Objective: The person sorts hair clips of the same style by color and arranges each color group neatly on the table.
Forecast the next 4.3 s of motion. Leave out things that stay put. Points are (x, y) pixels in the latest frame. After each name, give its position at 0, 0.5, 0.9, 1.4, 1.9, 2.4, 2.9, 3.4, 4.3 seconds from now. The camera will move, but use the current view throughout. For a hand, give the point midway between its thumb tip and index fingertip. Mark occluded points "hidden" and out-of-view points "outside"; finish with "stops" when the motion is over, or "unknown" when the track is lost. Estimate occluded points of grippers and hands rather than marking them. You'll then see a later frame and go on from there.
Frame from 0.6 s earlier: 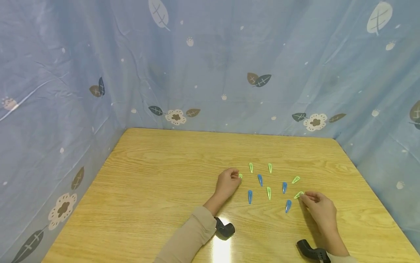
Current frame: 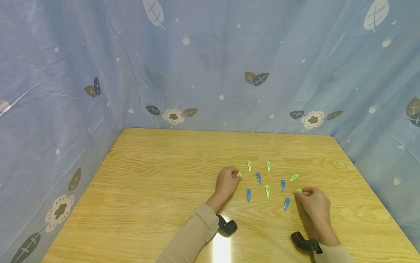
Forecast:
green hair clip: (239, 175) (239, 174) (238, 174) (231, 171) (209, 164) (201, 161) stops
green hair clip: (299, 191) (299, 191) (299, 191) (299, 191) (299, 191) (299, 191) (298, 192) (298, 190) (266, 171)
left hand: (241, 176) (240, 175) (239, 175) (234, 170) (211, 163) (203, 161) stops
right hand: (302, 195) (302, 194) (302, 194) (303, 194) (302, 194) (302, 194) (303, 193) (302, 191) (269, 171)

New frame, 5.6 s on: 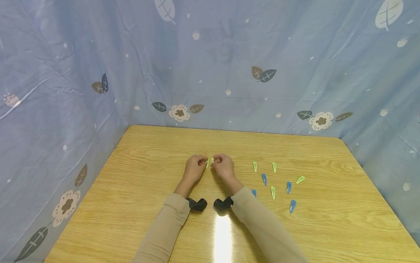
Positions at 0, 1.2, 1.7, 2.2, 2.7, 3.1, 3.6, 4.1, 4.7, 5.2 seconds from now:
right hand: (213, 162) (213, 162) (216, 160) (229, 157) (260, 161) (284, 169) (305, 177) (308, 180) (305, 179) (308, 181)

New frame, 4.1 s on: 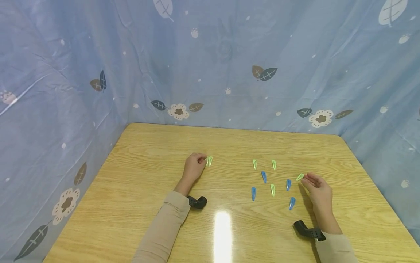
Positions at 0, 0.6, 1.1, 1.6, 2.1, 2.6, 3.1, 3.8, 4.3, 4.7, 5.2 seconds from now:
green hair clip: (300, 178) (301, 176) (304, 177) (305, 176) (301, 171) (284, 167) (257, 162) (223, 161) (215, 162) stops
right hand: (308, 177) (305, 177) (308, 179) (309, 176) (305, 170) (287, 165) (260, 162) (225, 160) (217, 160) stops

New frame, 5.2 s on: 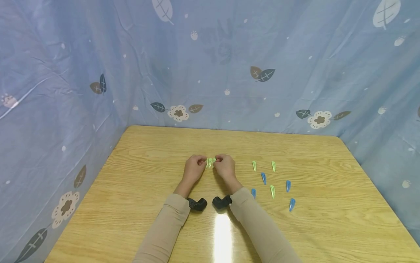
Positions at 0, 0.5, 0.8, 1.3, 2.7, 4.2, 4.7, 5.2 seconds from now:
green hair clip: (272, 191) (272, 191) (272, 191) (272, 191) (272, 191) (268, 185) (255, 178) (236, 170)
right hand: (216, 161) (217, 161) (221, 159) (241, 166) (277, 187) (271, 183) (258, 176) (239, 170)

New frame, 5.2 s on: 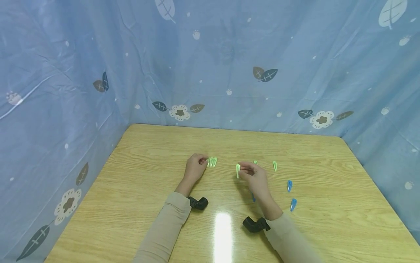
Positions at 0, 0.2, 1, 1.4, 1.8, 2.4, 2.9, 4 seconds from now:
green hair clip: (238, 170) (232, 169) (218, 164) stops
right hand: (240, 169) (234, 167) (221, 162) (221, 162) (221, 161) (222, 162) (224, 161) (261, 160)

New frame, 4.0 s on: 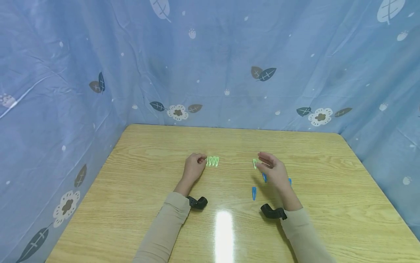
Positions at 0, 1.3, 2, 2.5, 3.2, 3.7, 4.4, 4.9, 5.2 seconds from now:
green hair clip: hidden (274, 162) (274, 161) (272, 157) (255, 161) (241, 162) (224, 165) (222, 163) (221, 162)
right hand: (260, 159) (278, 161) (278, 160) (276, 156) (257, 159) (243, 161) (226, 163) (224, 162) (223, 161)

